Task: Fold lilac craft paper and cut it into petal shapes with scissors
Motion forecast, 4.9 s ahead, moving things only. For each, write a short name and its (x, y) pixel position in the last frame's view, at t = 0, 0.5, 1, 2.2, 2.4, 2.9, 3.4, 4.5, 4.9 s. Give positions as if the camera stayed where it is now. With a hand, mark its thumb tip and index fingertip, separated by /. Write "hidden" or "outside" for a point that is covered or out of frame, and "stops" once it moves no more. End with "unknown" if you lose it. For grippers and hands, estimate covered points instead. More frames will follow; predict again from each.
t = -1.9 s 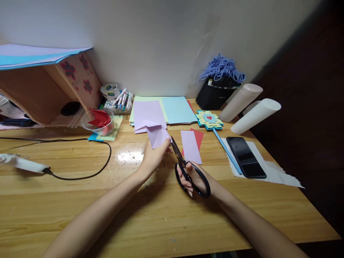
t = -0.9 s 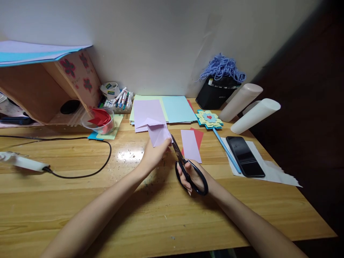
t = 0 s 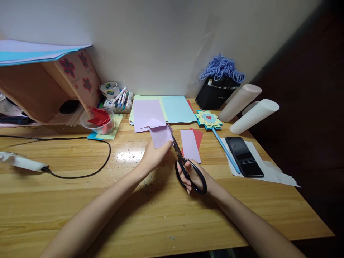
left hand: (171, 142)/(169, 147) (172, 143)/(169, 145) (174, 144)/(171, 146) (177, 145)/(171, 153) (178, 145)/(171, 155) (178, 144)/(172, 154) (171, 142)/(168, 149) (174, 146)/(170, 151) (175, 144)/(170, 152)
right hand: (186, 162)/(178, 173) (189, 164)/(177, 171) (187, 163)/(178, 171) (189, 162)/(177, 169) (190, 163)/(177, 169) (188, 162)/(178, 169) (195, 162)/(178, 173) stops

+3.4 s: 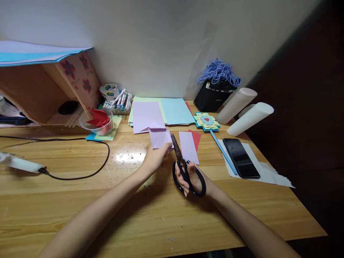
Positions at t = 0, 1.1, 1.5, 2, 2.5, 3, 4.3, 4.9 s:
folded lilac paper: (159, 136) (163, 138) (162, 139) (162, 138) (161, 138) (162, 138) hidden (149, 160)
black scissors: (182, 166) (185, 166) (184, 165) (185, 165) (184, 165) (184, 165) (203, 144) (192, 148)
left hand: (170, 143)/(167, 150) (173, 147)/(169, 152) (174, 145)/(169, 153) (174, 146)/(169, 154) (172, 146)/(167, 154) (173, 147)/(169, 157) unknown
right hand: (193, 163)/(177, 174) (192, 161)/(179, 173) (193, 161)/(179, 175) (191, 162)/(180, 174) (187, 163)/(180, 173) (192, 162)/(179, 175) (195, 144)/(198, 150) (170, 172)/(162, 164)

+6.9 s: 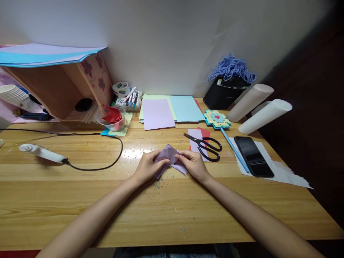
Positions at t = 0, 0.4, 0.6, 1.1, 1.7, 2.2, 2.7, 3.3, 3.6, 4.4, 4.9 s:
folded lilac paper: (170, 158) (170, 159) (170, 160) (170, 161) (169, 162) (166, 158) (162, 151) (159, 151) stops
left hand: (168, 160)/(165, 161) (167, 159)/(168, 159) (169, 165)/(169, 159) (166, 165)/(171, 160) (162, 161)/(168, 157) (153, 153)/(160, 149) (155, 153)/(157, 143) (169, 168)/(169, 164) (174, 171)/(171, 165) (172, 161)/(170, 162) (171, 161)/(171, 163)
right hand: (176, 156)/(173, 156) (176, 157)/(173, 157) (176, 157)/(174, 158) (176, 163)/(174, 161) (179, 158)/(173, 156) (180, 180)/(174, 164) (177, 166)/(172, 165) (177, 169)/(173, 163) (181, 159)/(177, 158) (180, 157)/(179, 158) (177, 157)/(179, 157)

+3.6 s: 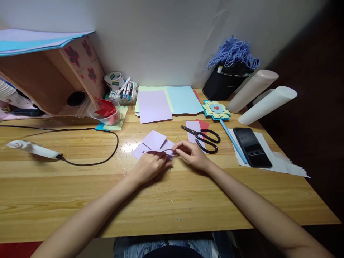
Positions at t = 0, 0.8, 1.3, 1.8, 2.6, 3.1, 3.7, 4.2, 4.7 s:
left hand: (170, 164)/(167, 158) (167, 154)/(166, 155) (167, 155)/(167, 157) (167, 151)/(165, 154) (166, 151)/(164, 151) (165, 154)/(166, 153) (165, 155)/(166, 152) (165, 155)/(166, 156) (163, 154)/(167, 155)
right hand: (177, 152)/(173, 151) (177, 150)/(176, 151) (174, 150)/(176, 150) (176, 149)/(178, 149) (177, 147)/(179, 148) (177, 155)/(168, 154) (183, 147)/(183, 151) (174, 159)/(167, 157) (184, 152)/(177, 153)

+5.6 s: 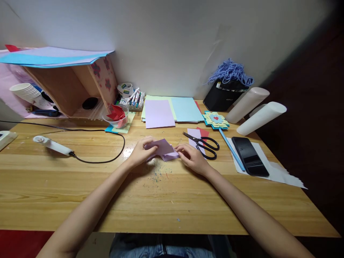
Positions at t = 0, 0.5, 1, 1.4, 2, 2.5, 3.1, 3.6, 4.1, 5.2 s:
folded lilac paper: (163, 149) (160, 154) (172, 149) (167, 151) (166, 152) (166, 151) (167, 145) (166, 144) stops
left hand: (157, 148)/(161, 146) (154, 146)/(156, 152) (168, 138)/(174, 133) (155, 156)/(159, 155) (154, 158)/(161, 156) (154, 160)/(161, 156) (157, 161)/(160, 158) (156, 159)/(152, 162) (156, 160)/(152, 162) (151, 155)/(150, 157)
right hand: (179, 156)/(175, 153) (176, 152)/(174, 151) (171, 162)/(168, 161) (169, 161)/(164, 159) (171, 165)/(165, 167) (166, 162)/(165, 163) (166, 156)/(166, 158) (165, 156)/(165, 158) (165, 155)/(165, 157) (162, 152)/(165, 154)

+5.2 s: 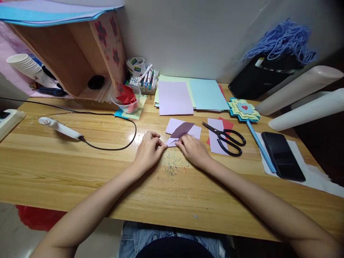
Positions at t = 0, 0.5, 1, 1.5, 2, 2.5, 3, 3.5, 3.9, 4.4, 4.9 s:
folded lilac paper: (181, 132) (179, 131) (179, 132) (180, 132) (180, 131) (180, 131) (179, 131) (179, 131) (178, 131) (180, 124) (167, 134)
left hand: (166, 146)/(163, 147) (165, 146)/(163, 149) (164, 147)/(162, 150) (165, 147)/(173, 141) (165, 154)/(174, 142) (164, 158)/(169, 148) (164, 156)/(170, 150) (169, 156)/(173, 148) (170, 143)/(168, 140) (177, 125)/(178, 122) (158, 135)/(155, 118)
right hand: (177, 142)/(180, 145) (177, 141)/(180, 141) (177, 142)/(180, 139) (177, 142)/(180, 141) (177, 142)/(180, 141) (177, 141)/(179, 141) (181, 148)/(172, 147) (186, 144)/(184, 148) (188, 140)/(179, 137) (193, 136)/(185, 134) (181, 150)/(174, 142)

